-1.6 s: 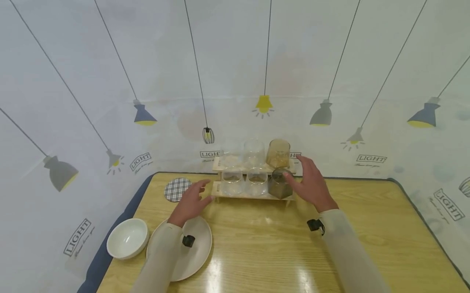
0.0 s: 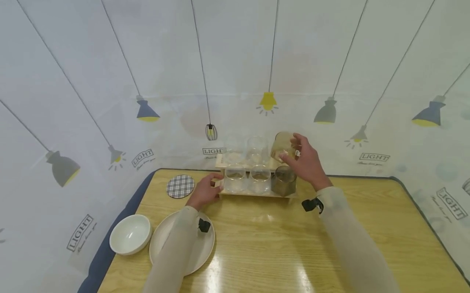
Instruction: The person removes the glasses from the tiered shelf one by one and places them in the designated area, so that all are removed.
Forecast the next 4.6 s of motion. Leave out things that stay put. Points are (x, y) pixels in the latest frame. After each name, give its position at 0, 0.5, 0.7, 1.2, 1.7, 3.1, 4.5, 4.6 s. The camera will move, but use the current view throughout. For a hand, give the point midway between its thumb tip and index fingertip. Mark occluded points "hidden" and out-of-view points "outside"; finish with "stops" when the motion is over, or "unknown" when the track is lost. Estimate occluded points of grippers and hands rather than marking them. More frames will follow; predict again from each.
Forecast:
amber glass: (283, 146) (280, 160) (276, 170) (253, 203) (238, 220) (233, 223) stops
right hand: (285, 145) (281, 157) (277, 168) (254, 199) (240, 217) (243, 203) (258, 147) (258, 147)

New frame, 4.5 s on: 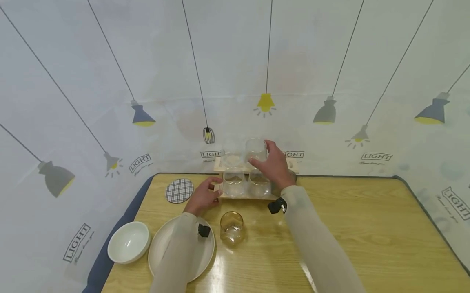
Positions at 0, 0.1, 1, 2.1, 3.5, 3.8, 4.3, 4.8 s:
iridescent clear glass: (256, 152) (255, 152) (261, 153) (265, 206) (261, 227) stops
right hand: (257, 149) (256, 150) (261, 152) (265, 202) (262, 223) (264, 218) (259, 195) (245, 158)

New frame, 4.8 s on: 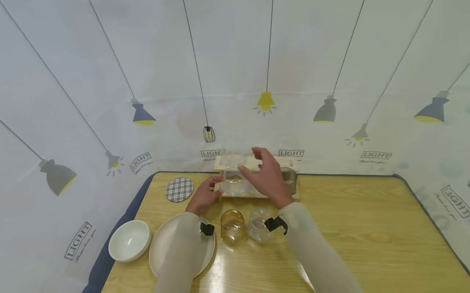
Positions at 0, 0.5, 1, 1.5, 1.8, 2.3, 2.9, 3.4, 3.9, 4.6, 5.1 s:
clear faceted glass: (233, 151) (233, 151) (233, 150) (239, 145) (251, 153) (274, 184) (293, 220) (291, 227) stops
right hand: (246, 157) (238, 147) (235, 149) (242, 145) (253, 152) (274, 184) (292, 218) (291, 223) (291, 219) (289, 183) (286, 180)

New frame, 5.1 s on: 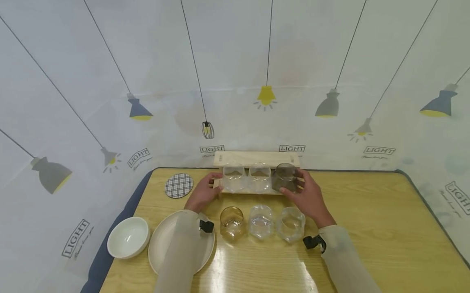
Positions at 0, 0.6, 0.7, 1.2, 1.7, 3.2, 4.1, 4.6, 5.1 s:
smoky gray glass: (285, 178) (285, 184) (283, 189) (259, 229) (236, 257) (230, 261) stops
gold-rimmed clear glass: (260, 177) (260, 177) (260, 177) (260, 177) (260, 177) (260, 177) (259, 177) (262, 181) (264, 213)
right hand: (286, 177) (288, 185) (286, 189) (261, 224) (237, 252) (247, 201) (259, 173) (261, 177) (262, 208)

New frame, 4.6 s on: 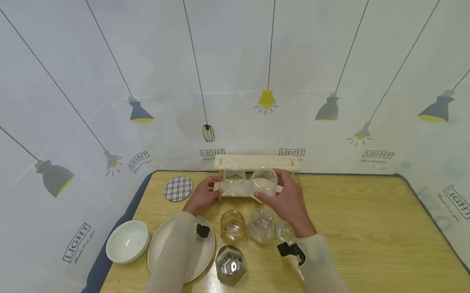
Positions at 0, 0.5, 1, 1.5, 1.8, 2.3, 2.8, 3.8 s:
gold-rimmed clear glass: (263, 184) (265, 216) (265, 254) (264, 263) stops
right hand: (262, 180) (262, 211) (262, 244) (262, 256) (262, 256) (263, 242) (254, 210) (235, 174)

